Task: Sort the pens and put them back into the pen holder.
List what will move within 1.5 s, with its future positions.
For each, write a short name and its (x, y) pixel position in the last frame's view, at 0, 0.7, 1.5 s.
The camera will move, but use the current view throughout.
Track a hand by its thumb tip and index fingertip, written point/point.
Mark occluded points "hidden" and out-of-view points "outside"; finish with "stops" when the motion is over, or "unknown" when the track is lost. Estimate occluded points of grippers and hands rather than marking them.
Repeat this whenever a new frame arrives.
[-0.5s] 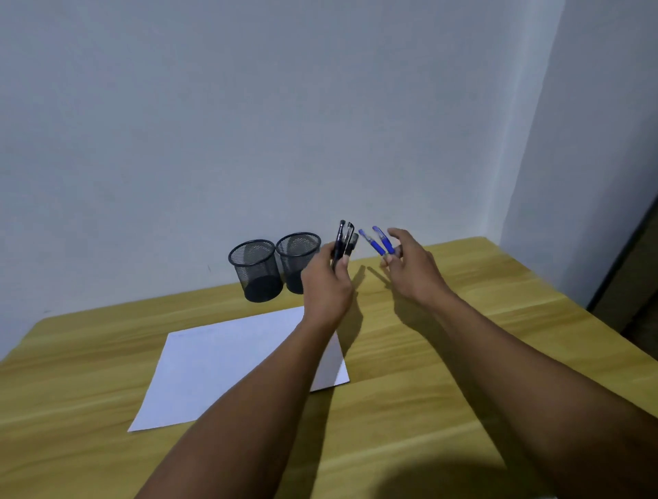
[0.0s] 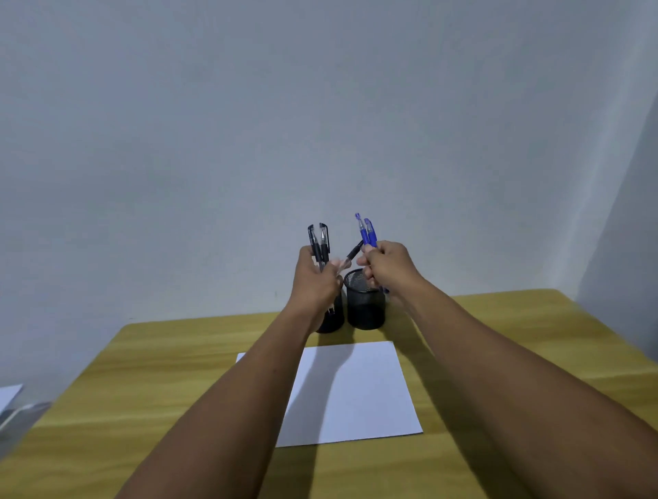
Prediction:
bunch of black pens: (323, 259) (311, 240) (330, 282)
bunch of blue pens: (371, 247) (364, 240) (355, 281)
left hand: (335, 260)/(329, 255) (318, 244)/(322, 240) (331, 271)/(324, 262)
right hand: (368, 248)/(361, 256) (358, 238)/(357, 241) (354, 268)/(357, 262)

